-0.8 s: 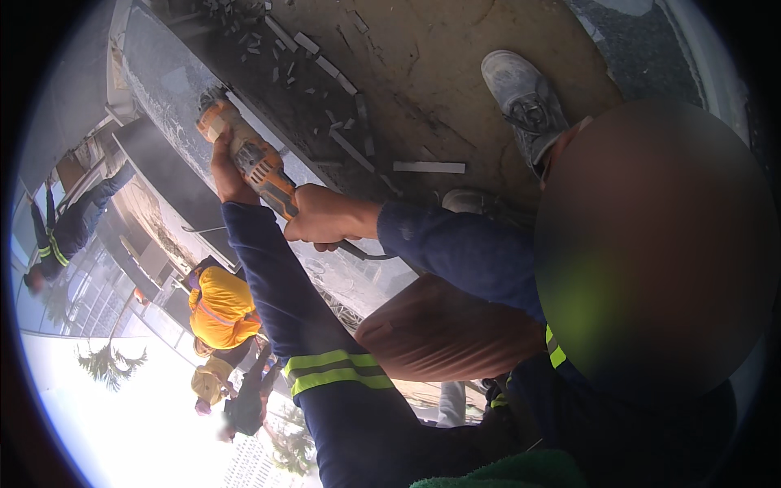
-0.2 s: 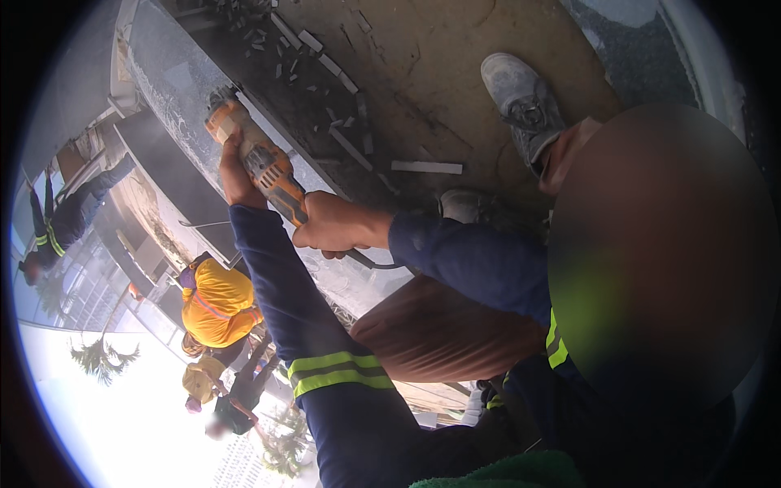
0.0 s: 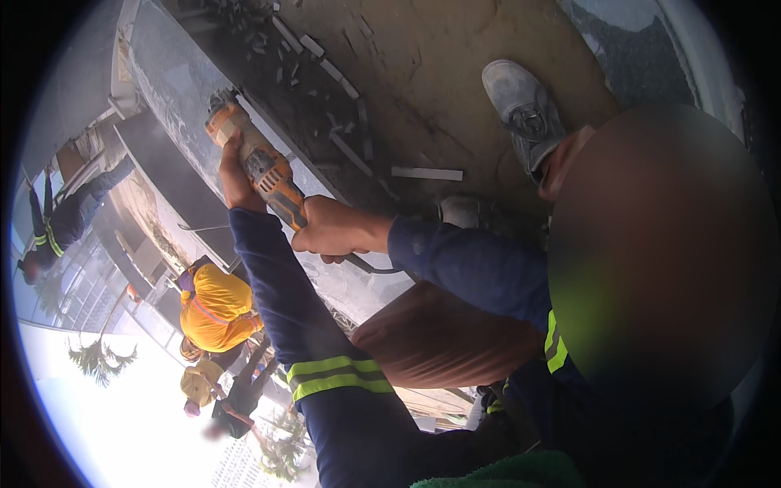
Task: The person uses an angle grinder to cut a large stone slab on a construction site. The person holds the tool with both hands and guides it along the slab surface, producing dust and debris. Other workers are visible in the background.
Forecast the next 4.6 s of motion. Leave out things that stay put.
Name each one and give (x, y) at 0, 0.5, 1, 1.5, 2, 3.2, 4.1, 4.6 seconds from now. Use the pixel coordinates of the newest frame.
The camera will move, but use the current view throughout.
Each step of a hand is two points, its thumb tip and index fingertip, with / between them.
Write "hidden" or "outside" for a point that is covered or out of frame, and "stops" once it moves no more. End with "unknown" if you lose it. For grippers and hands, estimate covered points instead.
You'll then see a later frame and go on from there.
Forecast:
left hand: (233, 133)/(254, 135) (232, 124)/(253, 128) (233, 123)/(248, 122) (233, 125)/(249, 126) (237, 131)/(253, 130) (238, 134)/(256, 133) (228, 119)/(245, 121) (228, 121)/(246, 121)
right hand: (301, 244)/(308, 238) (291, 233)/(300, 227) (287, 227)/(296, 223) (291, 232)/(299, 228) (299, 241)/(309, 234) (281, 190)/(291, 216) (269, 170)/(271, 193) (269, 172)/(273, 196)

